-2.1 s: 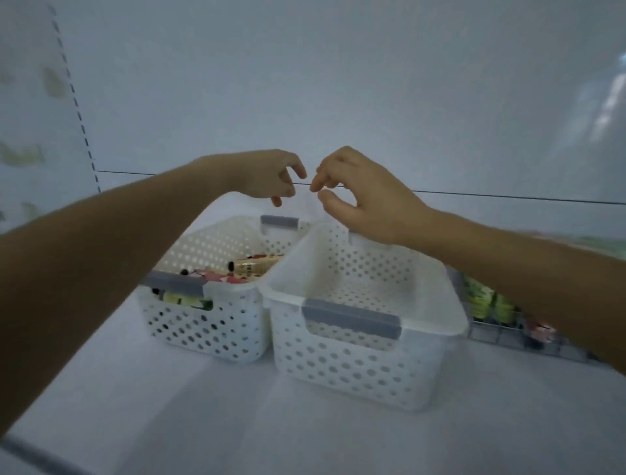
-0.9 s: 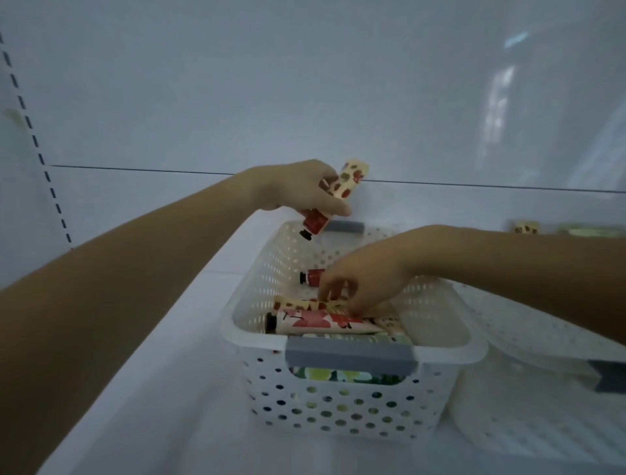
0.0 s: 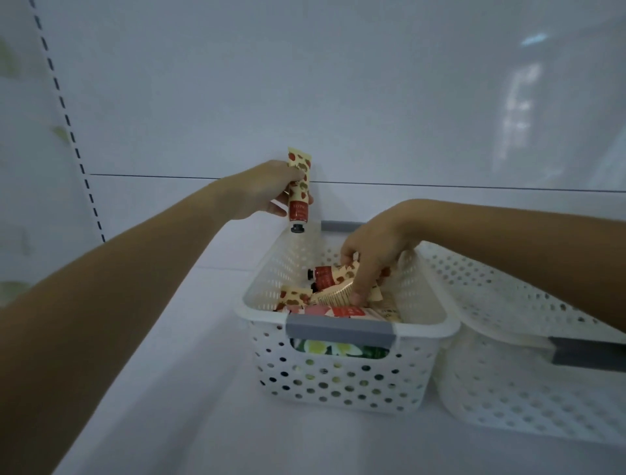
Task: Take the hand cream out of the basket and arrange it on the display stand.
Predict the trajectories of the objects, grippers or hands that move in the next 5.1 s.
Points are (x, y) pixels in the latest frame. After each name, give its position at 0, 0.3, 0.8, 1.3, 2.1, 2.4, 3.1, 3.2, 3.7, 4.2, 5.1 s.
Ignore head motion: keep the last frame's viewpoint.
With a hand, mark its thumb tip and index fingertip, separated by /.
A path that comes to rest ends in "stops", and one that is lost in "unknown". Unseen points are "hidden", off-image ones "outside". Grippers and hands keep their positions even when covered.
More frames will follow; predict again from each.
strawberry-print hand cream tube: (298, 190) (321, 169) (544, 173) (583, 219) (564, 239) (552, 248) (547, 258) (544, 265) stops
strawberry-print hand cream tube: (342, 291) (374, 230) outside (621, 213) (566, 247) (568, 261) (568, 261) (568, 261) (568, 261) hidden hidden
strawberry-print hand cream tube: (335, 275) (335, 275) (335, 275) (335, 275) (335, 275) (335, 275) (335, 275) (335, 275) (335, 275) (335, 275) (320, 275)
strawberry-print hand cream tube: (297, 297) (297, 297) (297, 297) (297, 297) (297, 297) (297, 297) (297, 297) (297, 297) (297, 297) (297, 297) (322, 296)
left hand: (304, 174)/(306, 179) (329, 156)/(324, 160) (539, 152)/(515, 110) (559, 206)/(557, 184) (554, 228)/(545, 204) (549, 236)/(537, 208) (532, 256)/(509, 221) (532, 257)/(506, 224) (501, 200)/(475, 184) (320, 226)/(324, 223) (318, 261)/(338, 261)
right hand: (348, 297)/(345, 280) (385, 228)/(371, 231) outside (613, 184)/(602, 172) (554, 212)/(554, 216) (573, 198)/(546, 196) (553, 219)/(534, 219) (549, 223)/(527, 224) (538, 188)/(520, 186) (352, 236)/(346, 235) (349, 298)/(338, 288)

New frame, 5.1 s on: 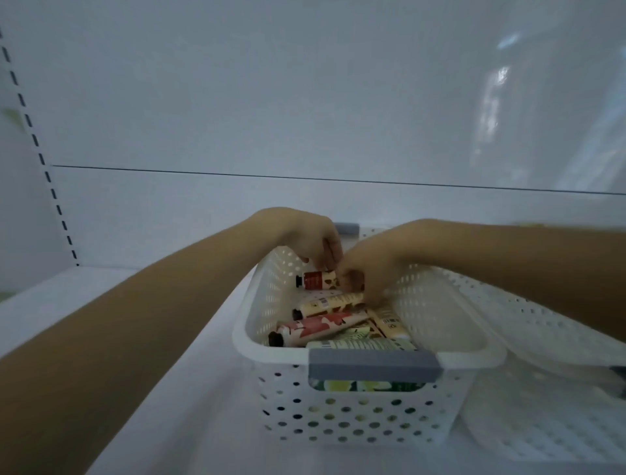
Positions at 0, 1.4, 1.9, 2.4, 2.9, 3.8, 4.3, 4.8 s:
strawberry-print hand cream tube: (323, 280) (598, 194) (613, 247) (601, 266) (589, 284) hidden hidden hidden
strawberry-print hand cream tube: (331, 305) (595, 243) (566, 265) stops
pink floral hand cream tube: (319, 327) (319, 327) (319, 327) (319, 327) (319, 327) (319, 327) (307, 325) (325, 288)
left hand: (322, 265)/(342, 264) (575, 184)/(568, 147) (590, 235)/(576, 200) unknown
right hand: (358, 306)/(345, 294) (587, 200)/(577, 214) outside/(600, 209) (615, 346)/(602, 336) (620, 345)/(597, 332) (424, 237)/(407, 237) (380, 262)/(376, 262) (364, 289)/(361, 281)

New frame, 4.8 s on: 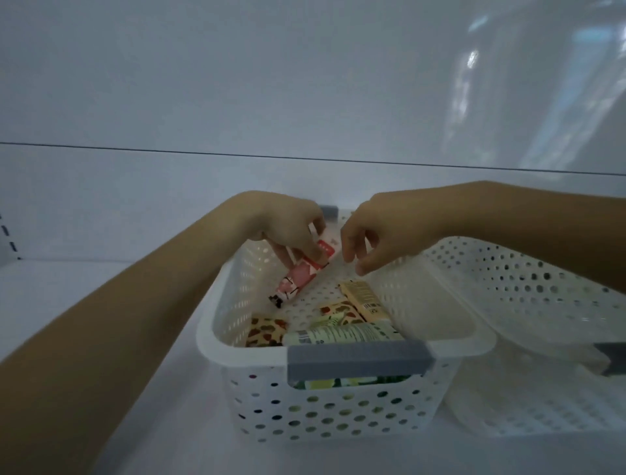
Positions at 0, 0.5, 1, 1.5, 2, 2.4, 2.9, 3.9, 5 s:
pink floral hand cream tube: (303, 273) (294, 204) (278, 165) (444, 153) outside outside outside outside hidden
strawberry-print hand cream tube: (366, 303) (367, 305) (332, 225) (500, 145) (605, 211) (536, 249) (565, 257) stops
left hand: (325, 260)/(324, 237) (311, 187)/(299, 176) (292, 132)/(288, 125) (434, 121)/(428, 111) (577, 166)/(580, 165) (585, 145)/(571, 137) outside outside (365, 180)/(357, 175)
right hand: (344, 274)/(341, 266) (324, 298)/(338, 284) (325, 207)/(318, 199) (512, 124)/(506, 106) outside/(622, 175) (566, 224)/(543, 203) outside/(625, 305) outside/(625, 361) (487, 195)/(461, 200)

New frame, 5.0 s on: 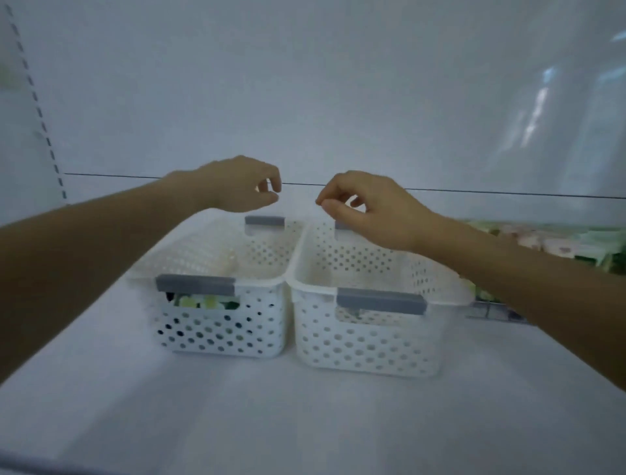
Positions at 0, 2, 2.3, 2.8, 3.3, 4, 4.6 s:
strawberry-print hand cream tube: hidden (265, 284) (260, 228) (414, 179) (553, 239) (445, 260) (446, 271)
white-flower hand cream tube with dark green label: hidden (257, 264) (259, 226) (342, 142) (459, 199) (426, 165) (492, 218)
left hand: (277, 195)/(278, 192) (259, 261)/(259, 264) (269, 225)/(264, 225) (346, 125)/(350, 139) (472, 183)/(453, 156) (430, 166)/(406, 127) (516, 201)/(497, 168)
right hand: (323, 202)/(316, 206) (255, 281)/(259, 276) (267, 232)/(261, 215) (417, 192)/(408, 190) (530, 251)/(550, 180) (434, 259)/(430, 218) (498, 232)/(501, 204)

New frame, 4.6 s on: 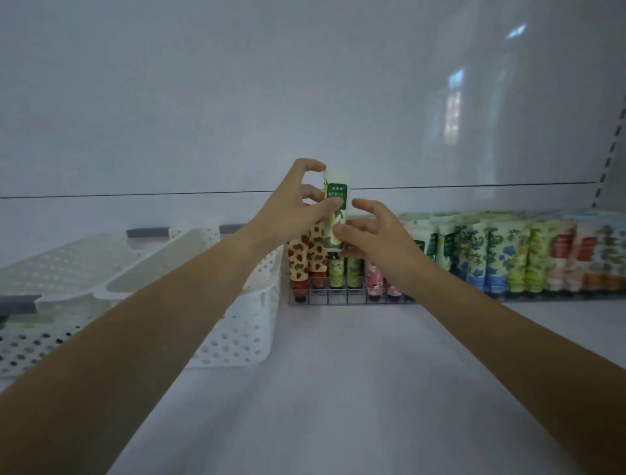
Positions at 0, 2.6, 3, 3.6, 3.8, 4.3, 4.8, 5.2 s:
strawberry-print hand cream tube: (46, 320) (46, 320) (75, 309) (109, 297) (116, 296) (122, 239) (86, 171) (193, 153)
white-flower hand cream tube with dark green label: (4, 306) (4, 306) (80, 304) (148, 302) (153, 295) (148, 301) (135, 215) (259, 165)
lime green hand cream tube: hidden hidden hidden (113, 314) (132, 303) (132, 303) (132, 303) hidden

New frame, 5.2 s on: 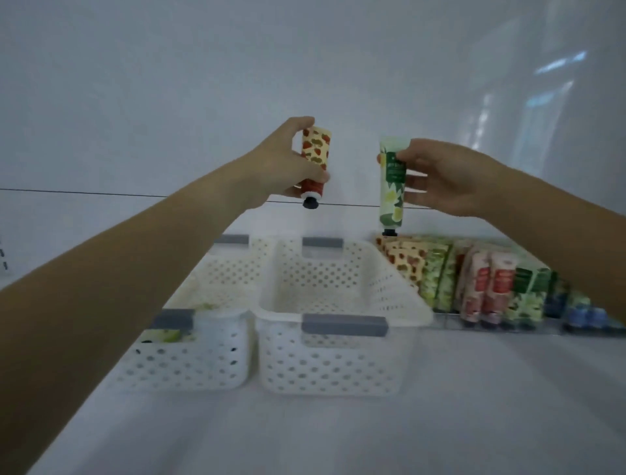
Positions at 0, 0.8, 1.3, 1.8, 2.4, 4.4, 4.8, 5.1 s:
strawberry-print hand cream tube: (314, 166) (516, 231) (500, 230) (471, 224) (425, 272) hidden hidden hidden
white-flower hand cream tube with dark green label: (393, 185) (582, 281) (579, 282) (572, 290) (594, 298) hidden hidden hidden
lime green hand cream tube: hidden hidden hidden hidden hidden (164, 283) (173, 239) (172, 213)
lime green hand cream tube: hidden hidden hidden hidden hidden hidden (243, 308) (246, 241)
left hand: (329, 177)/(317, 122) (507, 210)/(527, 214) (497, 212)/(511, 196) (473, 209)/(478, 179) (430, 247)/(432, 232) (220, 291)/(251, 263) (219, 246)/(241, 228) (213, 213)/(232, 206)
right hand: (394, 157)/(390, 151) (580, 254)/(579, 240) (573, 253)/(569, 242) (565, 264)/(551, 248) (504, 354)/(481, 325) unknown

